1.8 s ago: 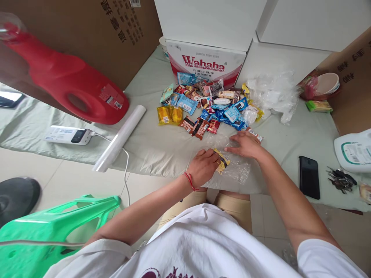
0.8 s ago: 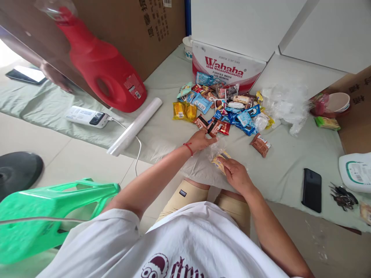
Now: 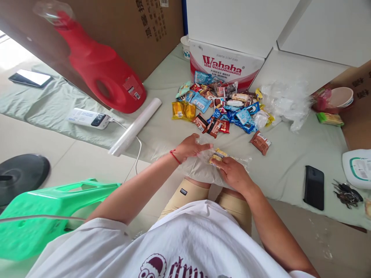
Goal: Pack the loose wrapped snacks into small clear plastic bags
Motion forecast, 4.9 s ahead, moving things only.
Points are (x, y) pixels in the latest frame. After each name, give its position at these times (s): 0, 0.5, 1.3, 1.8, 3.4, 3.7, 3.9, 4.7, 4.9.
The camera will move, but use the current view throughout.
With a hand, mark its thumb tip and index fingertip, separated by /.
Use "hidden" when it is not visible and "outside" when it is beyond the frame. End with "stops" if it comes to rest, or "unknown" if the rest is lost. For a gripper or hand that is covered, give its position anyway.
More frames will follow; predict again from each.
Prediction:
yellow wrapped snack: (218, 157) (218, 156) (218, 155) (221, 156) (318, 111) (318, 115) stops
clear plastic bag: (213, 156) (231, 163) (222, 156) (223, 159) (318, 111) (318, 115) stops
clear plastic bag: hidden hidden hidden hidden (296, 124) (296, 124) (294, 120) (236, 158) (230, 161)
left hand: (210, 142)/(204, 139) (227, 157)/(227, 164) (227, 171)/(230, 164) (223, 162)/(220, 154) (195, 157)/(201, 153) (195, 157)/(200, 154) (195, 156)/(199, 154) (230, 150)/(223, 155) (220, 150)/(214, 157)
right hand: (220, 167)/(211, 161) (221, 180)/(213, 175) (230, 155)/(232, 158) (228, 154)/(228, 158) (324, 113)/(320, 110) (330, 115)/(329, 116) (301, 111)/(297, 112) (244, 162)/(244, 162) (243, 168)/(244, 168)

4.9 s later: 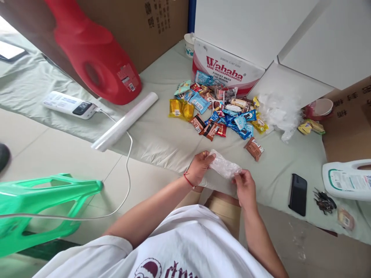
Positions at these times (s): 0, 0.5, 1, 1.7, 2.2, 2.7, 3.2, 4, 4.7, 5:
clear plastic bag: (224, 165) (219, 172) (223, 176) (226, 173) (228, 168) (225, 172) (229, 167) (233, 195) (229, 168) (228, 168)
left hand: (217, 154)/(209, 160) (224, 171)/(219, 169) (230, 168)/(223, 167) (216, 168)/(216, 152) (211, 151)/(209, 149) (212, 149)/(206, 157) (208, 150)/(198, 143) (205, 167)/(201, 161) (212, 170)/(214, 160) (214, 168)/(216, 158)
right hand: (237, 173)/(238, 173) (221, 169)/(221, 168) (228, 169)/(228, 169) (244, 168)/(242, 171) (254, 171)/(253, 173) (264, 170)/(258, 164) (241, 158)/(237, 163) (260, 165)/(260, 168) (248, 149)/(249, 151) (243, 159)/(240, 151)

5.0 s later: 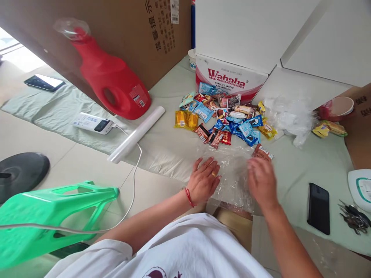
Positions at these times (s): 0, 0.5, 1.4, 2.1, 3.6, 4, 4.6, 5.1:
clear plastic bag: (233, 178) (221, 180) (221, 180) (221, 180) (223, 171) (223, 170) (221, 169) (208, 174)
dark brown snack packets: (209, 136) (209, 136) (201, 130) (222, 173) (225, 175) (220, 171) stops
left hand: (218, 178)/(221, 167) (209, 176)/(210, 161) (208, 177)/(209, 161) (208, 176)/(210, 161) (195, 161)/(193, 149) (200, 175)/(203, 157) (200, 170)/(199, 165) (186, 166)/(186, 168)
right hand: (249, 168)/(245, 160) (236, 156)/(227, 152) (200, 134)/(206, 126) (220, 179)/(221, 163) (255, 170)/(249, 162) (222, 172)/(218, 166) (223, 174)/(218, 167) (224, 174)/(216, 164)

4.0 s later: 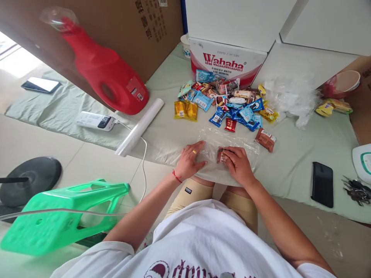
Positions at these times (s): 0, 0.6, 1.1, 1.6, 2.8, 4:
clear plastic bag: (226, 154) (224, 154) (213, 160) (228, 156) (215, 149) (221, 154)
left hand: (205, 162)/(206, 144) (204, 156)/(203, 152) (190, 154)/(190, 156) (225, 172)/(234, 167) (223, 165)/(231, 158) (224, 143)/(220, 133)
right hand: (226, 157)/(221, 152) (227, 158)/(221, 153) (227, 158)/(219, 150) (224, 157)/(220, 142) (230, 157)/(220, 150) (226, 164)/(215, 156)

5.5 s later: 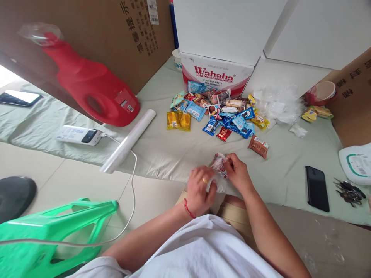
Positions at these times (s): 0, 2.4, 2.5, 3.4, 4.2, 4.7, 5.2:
clear plastic bag: (219, 164) (322, 117) stops
dark brown snack packets: (220, 164) (322, 117) stops
clear plastic bag: (299, 130) (294, 132) (284, 128) (252, 146) (260, 152) (265, 155) (246, 154)
left hand: (215, 179)/(219, 173) (248, 143)/(249, 146) (248, 139)/(248, 142) (254, 140)/(251, 140) (249, 145)/(247, 143) (257, 147)/(249, 147) (231, 145)/(229, 143)
right hand: (225, 161)/(224, 162) (297, 133)/(296, 138) (287, 135)/(285, 139) (274, 161)/(277, 161) (268, 166)/(272, 168) (269, 155)/(273, 156) (259, 155)/(259, 158)

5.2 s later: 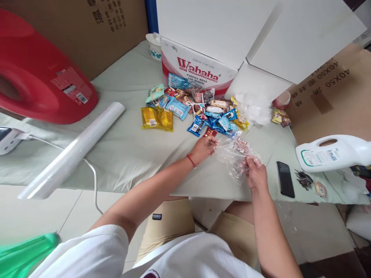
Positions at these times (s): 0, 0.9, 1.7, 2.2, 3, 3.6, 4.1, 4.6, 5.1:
clear plastic bag: (235, 155) (235, 162) (233, 162) (214, 174) (207, 175) stops
dark blue snack packet: (230, 130) (230, 130) (230, 130) (230, 130) (230, 130) (230, 130) (208, 165) (210, 164) (204, 167)
left hand: (220, 146)/(217, 145) (216, 139)/(207, 140) (217, 150)/(212, 140) (179, 178)/(173, 181) (194, 162)/(196, 150) (192, 155)/(195, 145) (195, 162)/(194, 151) (185, 164)/(187, 151) (185, 164)/(186, 151)
right hand: (246, 155)/(246, 158) (209, 165)/(216, 156) (218, 149)/(217, 151) (229, 137)/(231, 139) (213, 167)/(207, 157) (231, 134)/(231, 126) (209, 159)/(208, 163) (209, 169)/(207, 158) (217, 143)/(212, 137)

